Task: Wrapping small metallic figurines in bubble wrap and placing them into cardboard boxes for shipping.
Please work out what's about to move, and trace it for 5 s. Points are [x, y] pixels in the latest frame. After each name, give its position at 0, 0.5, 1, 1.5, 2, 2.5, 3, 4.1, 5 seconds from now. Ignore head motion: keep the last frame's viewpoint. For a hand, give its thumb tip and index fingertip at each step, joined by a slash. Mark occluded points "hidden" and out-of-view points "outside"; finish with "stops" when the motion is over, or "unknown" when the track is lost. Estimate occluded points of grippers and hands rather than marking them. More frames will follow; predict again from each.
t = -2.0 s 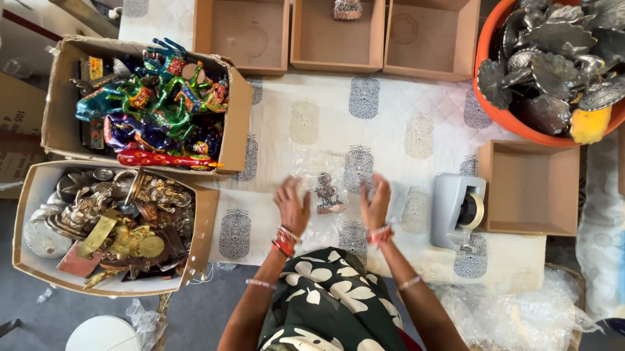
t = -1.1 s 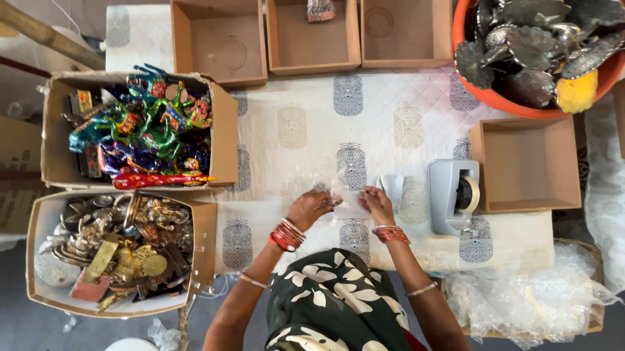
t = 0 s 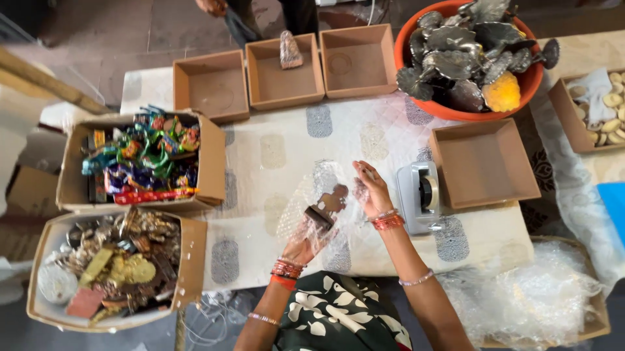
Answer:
small metallic figurine: [327, 206] [311, 212] [309, 208] [315, 205] [319, 211] [317, 211] [319, 220] [326, 212] [326, 216]
clear bubble wrap sheet: [314, 203] [304, 207] [300, 203] [317, 198] [318, 200] [313, 202] [316, 204] [325, 203] [323, 206]
left hand: [305, 217]/[319, 208] [272, 215]/[311, 208] [291, 200]/[312, 204] [302, 233]/[299, 226] [307, 218]/[305, 206] [306, 219]/[307, 214] [312, 228]/[312, 220] [324, 219]/[321, 217] [321, 224]/[319, 220]
right hand: [362, 172]/[361, 163] [333, 182]/[333, 162] [315, 191]/[319, 183] [333, 183]/[341, 181] [333, 186]/[336, 186] [332, 190]/[333, 184] [325, 192]/[326, 189] [340, 186]/[343, 186] [339, 190]/[339, 184]

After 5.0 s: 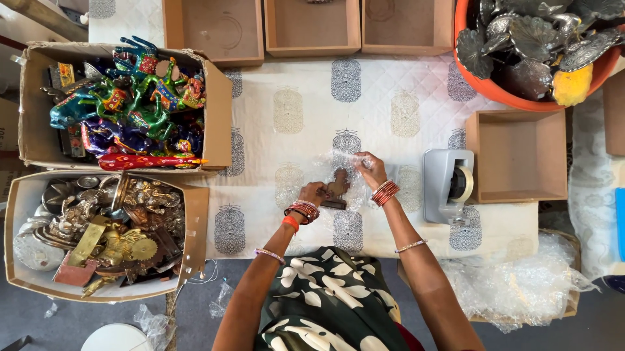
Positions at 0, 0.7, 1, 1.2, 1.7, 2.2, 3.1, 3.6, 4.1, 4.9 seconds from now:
left hand: [329, 195]/[327, 191] [323, 190]/[324, 188] [320, 192]/[321, 187] [317, 192]/[318, 184] [320, 202]/[328, 200] [323, 209]/[332, 203] [316, 192]/[312, 181] [326, 205]/[329, 199] [327, 221]/[331, 201] [329, 195]/[321, 183]
right hand: [354, 163]/[354, 156] [358, 172]/[351, 162] [343, 191]/[339, 185] [339, 197]/[334, 191] [342, 209]/[336, 195] [341, 207]/[334, 198] [332, 210]/[329, 203] [328, 209]/[326, 205] [327, 180]/[340, 168] [348, 191]/[364, 183]

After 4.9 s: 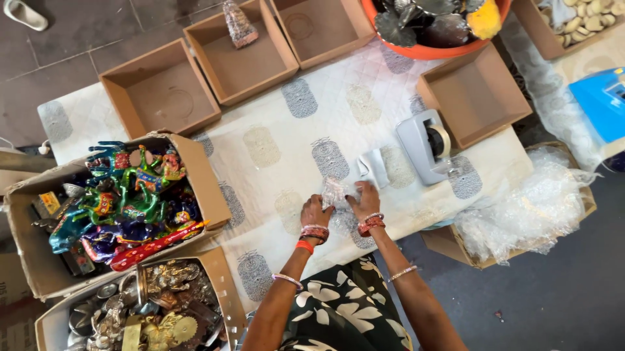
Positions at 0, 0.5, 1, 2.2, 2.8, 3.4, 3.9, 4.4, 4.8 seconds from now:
small metallic figurine: [334, 193] [336, 186] [346, 197] [318, 190] [338, 202] [341, 185] [347, 184] [352, 196] [355, 194]
clear bubble wrap sheet: [336, 194] [341, 189] [352, 197] [323, 189] [344, 202] [347, 187] [354, 185] [356, 196] [358, 194]
left hand: [333, 207]/[321, 200] [338, 209]/[320, 185] [363, 221]/[354, 195] [325, 212]/[319, 188] [343, 223]/[327, 190] [360, 210]/[348, 184] [364, 207]/[353, 177] [364, 214]/[349, 174] [365, 217]/[357, 177]
right hand: [348, 196]/[358, 182] [360, 181]/[360, 175] [371, 181]/[370, 171] [341, 215]/[329, 213] [354, 234]/[363, 237] [377, 193]/[366, 170] [374, 193]/[374, 189] [374, 226]/[374, 212] [378, 216]/[374, 215]

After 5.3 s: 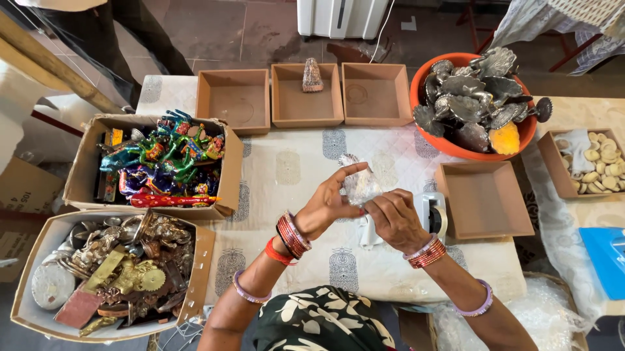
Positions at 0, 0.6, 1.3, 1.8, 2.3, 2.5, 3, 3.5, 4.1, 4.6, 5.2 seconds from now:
small metallic figurine: [358, 184] [367, 172] [352, 161] [360, 173] [346, 166] [345, 168] [345, 171] [343, 170] [343, 168] [353, 166] [339, 185]
clear bubble wrap sheet: [360, 185] [369, 173] [353, 162] [361, 174] [347, 167] [346, 169] [346, 172] [344, 171] [343, 169] [353, 166] [339, 185]
left hand: [360, 212]/[366, 168] [357, 206]/[340, 155] [340, 185]/[338, 165] [346, 197]/[345, 174] [336, 184]/[335, 165] [341, 186]/[338, 168] [336, 188]/[336, 171] [331, 184]/[332, 171] [326, 187]/[333, 177] [334, 191]/[321, 171] [336, 200]/[344, 188]
right hand: [371, 207]/[369, 202] [369, 207]/[373, 209] [360, 200]/[362, 190] [361, 195]/[357, 186] [345, 183]/[344, 175] [348, 184]/[346, 176] [352, 189]/[344, 179] [347, 186]/[343, 182] [350, 191]/[345, 185] [352, 186]/[350, 183] [351, 209]/[355, 191]

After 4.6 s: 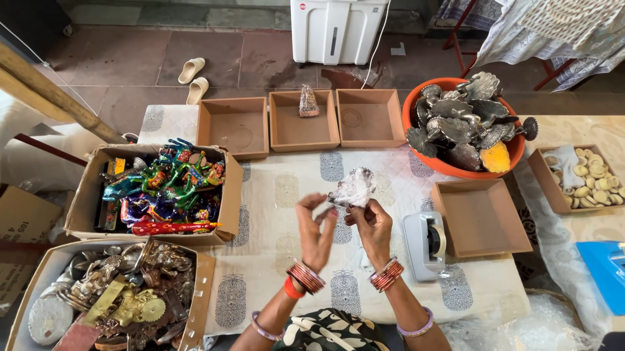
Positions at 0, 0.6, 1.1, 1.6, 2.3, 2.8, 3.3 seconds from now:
small metallic figurine: [353, 189] [341, 208] [346, 208] [340, 201] [314, 104] [289, 99] [286, 95]
clear bubble wrap sheet: [353, 189] [341, 208] [346, 208] [340, 201] [314, 104] [289, 99] [286, 95]
left hand: [337, 215]/[323, 194] [339, 223]/[346, 211] [341, 222]/[340, 208] [336, 217]/[332, 198] [287, 180]/[273, 173] [291, 197]/[275, 183] [291, 194]/[276, 180]
right hand: [353, 209]/[351, 206] [354, 231]/[357, 213] [352, 232]/[353, 222] [346, 222]/[354, 211] [317, 126]/[321, 118] [296, 107]/[297, 103] [296, 102]/[296, 99]

